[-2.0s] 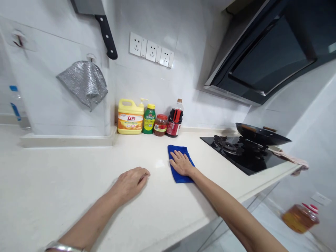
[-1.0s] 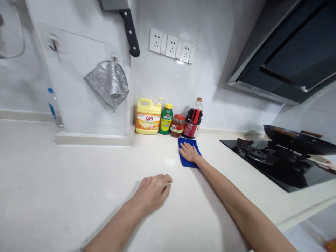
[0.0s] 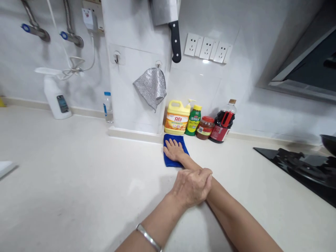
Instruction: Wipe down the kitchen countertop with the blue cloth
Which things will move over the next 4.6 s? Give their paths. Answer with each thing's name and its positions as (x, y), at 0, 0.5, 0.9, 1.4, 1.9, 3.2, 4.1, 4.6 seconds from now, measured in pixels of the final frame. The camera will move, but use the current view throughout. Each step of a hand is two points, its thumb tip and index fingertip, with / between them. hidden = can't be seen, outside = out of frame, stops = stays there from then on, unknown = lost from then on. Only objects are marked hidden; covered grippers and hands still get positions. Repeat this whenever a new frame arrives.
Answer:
blue cleaning cloth: (176, 151) (185, 183) (196, 198) (197, 202) (197, 198) (194, 177) stops
left hand: (210, 177)/(211, 175) (189, 167)/(189, 166) (188, 176)/(185, 173) (178, 168)/(170, 165) (181, 161)/(177, 158) (172, 158)/(168, 150) (167, 156)/(166, 152) (171, 155)/(169, 149)
right hand: (165, 147)/(167, 141) (169, 185)/(165, 168) (187, 212)/(177, 192) (200, 190)/(198, 178) (202, 190)/(206, 187) (188, 193)/(181, 175) (194, 184)/(186, 172) (194, 181)/(186, 169)

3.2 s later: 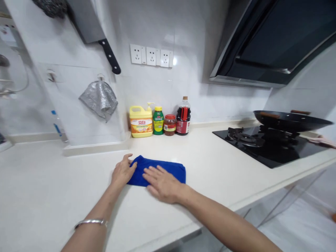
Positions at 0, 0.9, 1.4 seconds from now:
right hand: (146, 188)/(143, 175) (152, 179)/(148, 170) (153, 176)/(148, 168)

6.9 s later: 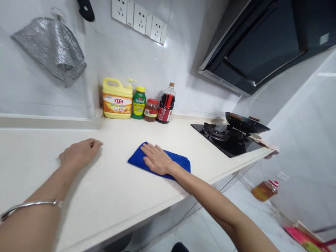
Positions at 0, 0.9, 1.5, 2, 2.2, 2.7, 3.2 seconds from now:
blue cleaning cloth: (160, 162) (155, 189) (132, 194) (120, 200) (124, 200) (135, 194) (134, 195)
left hand: (99, 141)/(99, 144) (96, 145)/(99, 147) (96, 146)/(99, 148) (97, 148)/(100, 149) (97, 148)/(99, 149) (103, 150)/(100, 152) (104, 152)/(106, 154)
right hand: (144, 159)/(142, 148) (140, 213)/(124, 193) (104, 231)/(91, 203) (79, 248)/(63, 218) (88, 244)/(71, 216) (104, 228)/(90, 205) (103, 223)/(91, 205)

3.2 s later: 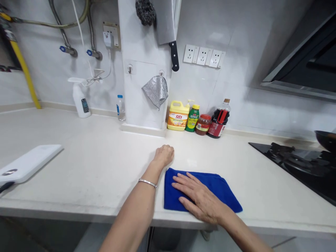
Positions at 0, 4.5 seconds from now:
blue cleaning cloth: (201, 191) (234, 192)
right hand: (181, 202)/(172, 186) (233, 198)/(235, 177)

